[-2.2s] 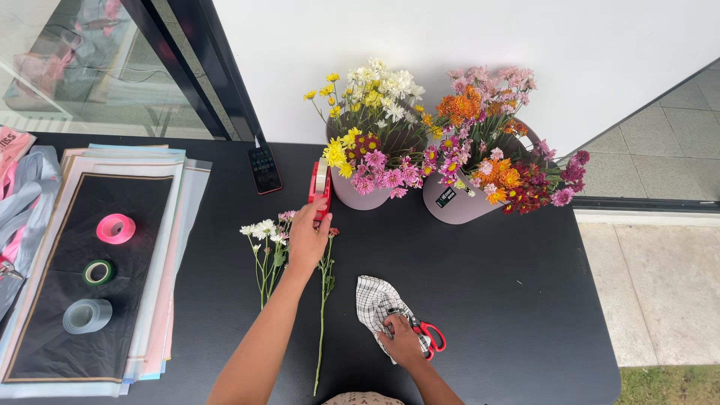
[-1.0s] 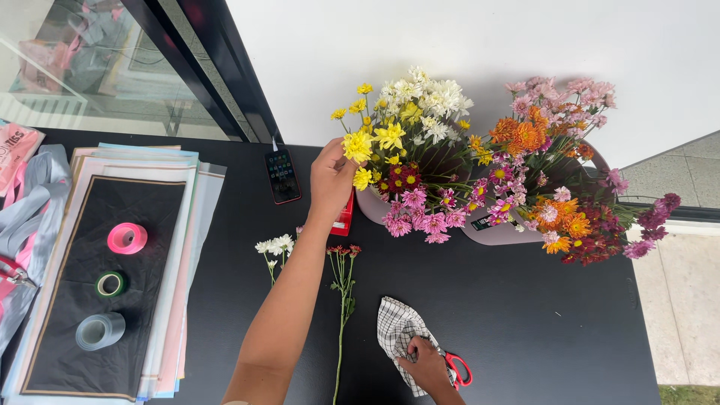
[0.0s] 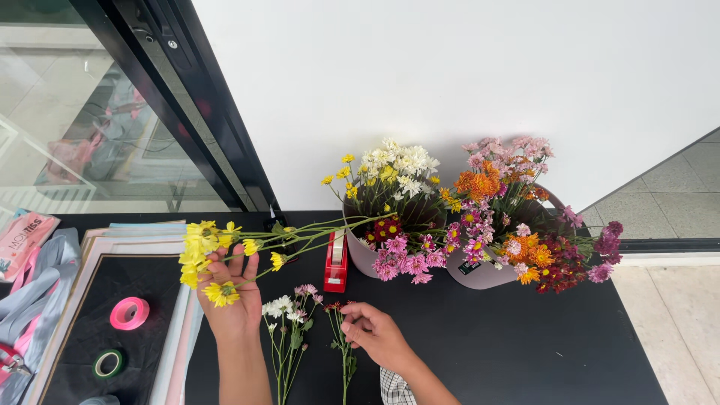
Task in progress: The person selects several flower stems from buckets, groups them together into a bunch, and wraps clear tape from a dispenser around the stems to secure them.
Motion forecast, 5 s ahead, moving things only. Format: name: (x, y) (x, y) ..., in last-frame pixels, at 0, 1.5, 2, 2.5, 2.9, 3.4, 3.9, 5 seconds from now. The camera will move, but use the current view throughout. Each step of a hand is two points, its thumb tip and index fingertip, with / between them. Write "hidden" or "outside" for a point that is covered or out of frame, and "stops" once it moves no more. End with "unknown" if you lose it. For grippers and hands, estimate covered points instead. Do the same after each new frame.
yellow chrysanthemum stem: (276, 245) outside outside outside outside outside outside outside
left hand: (213, 261)/(215, 259) outside/(364, 381) outside outside outside outside outside outside
right hand: (344, 325)/(340, 314) outside outside outside outside outside outside outside

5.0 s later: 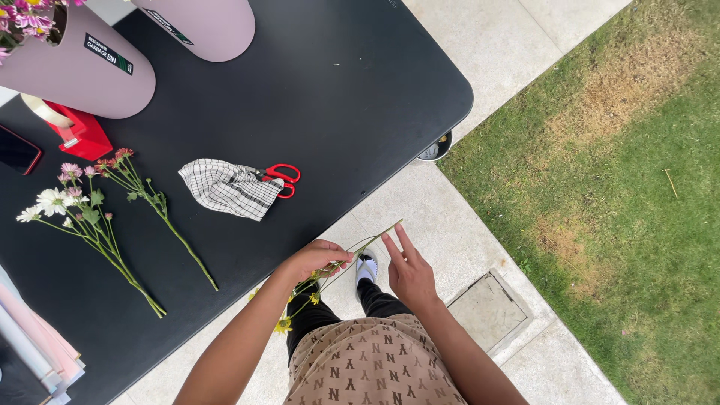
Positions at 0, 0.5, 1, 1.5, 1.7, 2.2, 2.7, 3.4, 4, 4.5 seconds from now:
yellow chrysanthemum stem: (332, 268) (307, 284) (295, 294) (239, 317) (216, 330) (143, 339) (91, 318) (155, 254) (156, 266) (165, 277)
black and white checkered cloth: (229, 189) (229, 189) (229, 189) (229, 189) (229, 189) (229, 189) (229, 189) (229, 189) (219, 193) (240, 208)
red-handled scissors: (277, 178) (277, 178) (277, 178) (277, 178) (277, 178) (269, 177) (281, 172) (207, 100) (183, 92) (183, 92)
left hand: (354, 257)/(349, 261) (331, 266)/(329, 272) (320, 277)/(317, 283) (254, 299)/(258, 303) (222, 314)/(225, 307) (145, 330)/(155, 322) (100, 301)/(116, 297) (157, 236)/(170, 242) (164, 237)/(177, 248) (172, 251)/(180, 253)
right hand: (398, 259)/(381, 236) (386, 262)/(366, 232) (370, 269)/(354, 239) (320, 220)/(315, 208) (271, 216)/(267, 206) (277, 180)/(279, 165) (295, 173)/(297, 169) (221, 90)/(219, 91) (218, 217)/(211, 196) (213, 187)/(224, 184)

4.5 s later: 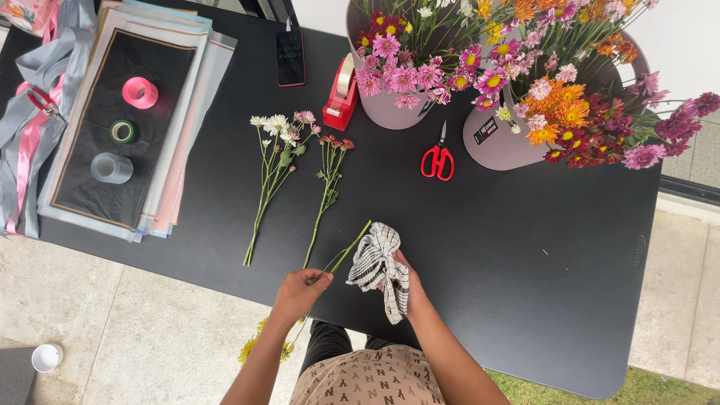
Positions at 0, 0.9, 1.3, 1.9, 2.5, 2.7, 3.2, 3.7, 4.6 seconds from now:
yellow chrysanthemum stem: (306, 288) (314, 322) (280, 329) (236, 325) (237, 315) (237, 313) (227, 319) (207, 334) (230, 337)
black and white checkered cloth: (380, 266) (357, 286) (357, 287) (320, 297) (310, 293) (313, 290) (316, 285) (315, 291) (289, 293)
left hand: (329, 278)/(329, 280) (329, 306)/(331, 308) (297, 321)/(304, 322) (276, 317)/(275, 319) (274, 309)/(275, 308) (272, 311)/(275, 309) (266, 315)/(271, 312) (245, 314)/(250, 315) (260, 322)/(263, 329)
right hand: (392, 254)/(394, 246) (364, 277)/(358, 272) (361, 277)/(360, 271) (324, 297)/(324, 288) (315, 287)/(313, 281) (316, 281)/(316, 276) (315, 277)/(317, 277) (323, 286)/(317, 274) (281, 293)/(285, 288)

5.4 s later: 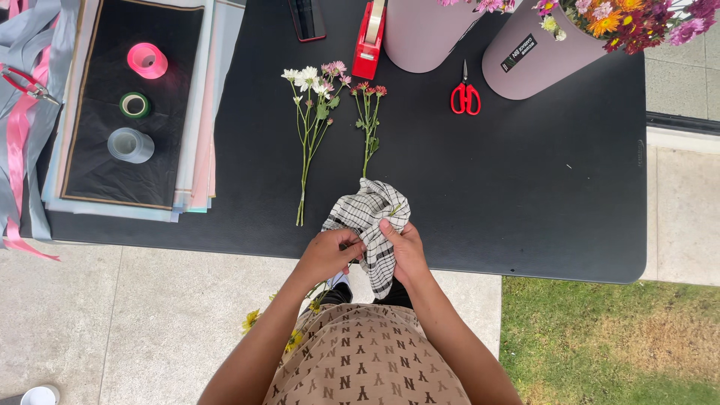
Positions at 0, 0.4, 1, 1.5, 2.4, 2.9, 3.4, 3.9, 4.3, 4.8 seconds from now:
yellow chrysanthemum stem: (324, 272) (318, 264) (315, 268) (316, 270) (317, 267) (314, 265) (313, 261) (311, 262) (310, 266) (315, 268)
black and white checkered cloth: (371, 228) (388, 229) (387, 231) (379, 232) (378, 233) (383, 224) (372, 231) (377, 233) (393, 230) (390, 230)
left hand: (364, 244)/(362, 252) (360, 243)/(356, 246) (356, 244)/(351, 244) (362, 247)/(356, 247) (356, 244)/(352, 244) (360, 243)/(355, 244) (362, 238)/(355, 237) (359, 239)/(354, 240) (355, 240)/(350, 241) (364, 245)/(359, 247)
right hand: (381, 219)/(380, 216) (396, 214)/(393, 214) (400, 215)/(394, 222) (396, 212)/(389, 214) (379, 219)/(379, 219) (408, 204)/(407, 211) (382, 210)/(380, 212) (370, 221)/(376, 215) (393, 217)/(392, 217) (404, 207)/(403, 209)

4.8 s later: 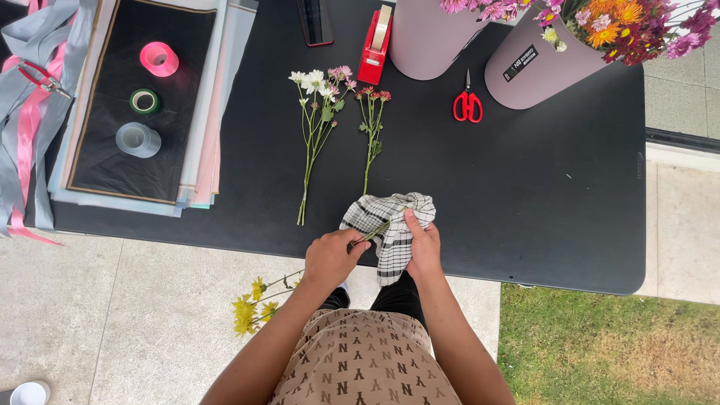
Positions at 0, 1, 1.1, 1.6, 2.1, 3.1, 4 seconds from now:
yellow chrysanthemum stem: (315, 266) (312, 270) (317, 267) (311, 266) (306, 263) (285, 261) (308, 261)
black and white checkered cloth: (390, 231) (420, 211) (404, 221) (401, 211) (364, 228) (399, 215) (371, 234)
left hand: (364, 245)/(360, 247) (350, 247)/(348, 251) (355, 245)/(352, 250) (352, 247)/(349, 250) (352, 238)/(345, 235) (332, 237)/(328, 237) (341, 243)/(342, 247)
right hand: (406, 208)/(404, 210) (436, 204)/(433, 207) (412, 213)/(410, 213) (421, 190)/(417, 196) (368, 208)/(371, 211) (409, 201)/(408, 204) (377, 227)/(377, 219)

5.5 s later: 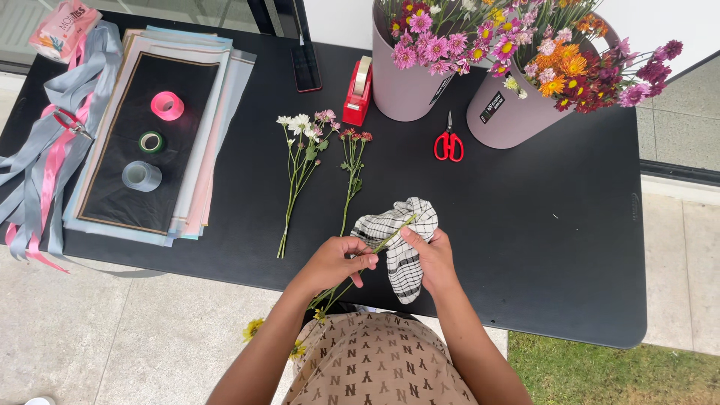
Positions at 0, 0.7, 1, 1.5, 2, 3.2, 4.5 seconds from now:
yellow chrysanthemum stem: (335, 276) (356, 241) (342, 232) (346, 227) (315, 205) (314, 149) (322, 144)
black and white checkered cloth: (401, 241) (410, 210) (440, 195) (405, 200) (439, 181) (387, 214) (378, 220)
left hand: (374, 257)/(373, 260) (398, 225)/(393, 229) (385, 217)/(382, 219) (391, 209)/(388, 210) (363, 198)/(360, 198) (354, 170)/(353, 171) (361, 183)/(365, 181)
right hand: (399, 227)/(402, 225) (409, 193)/(412, 197) (450, 177)/(449, 187) (406, 179)/(410, 184) (453, 163)/(453, 166) (383, 212)/(401, 229) (378, 210)/(374, 210)

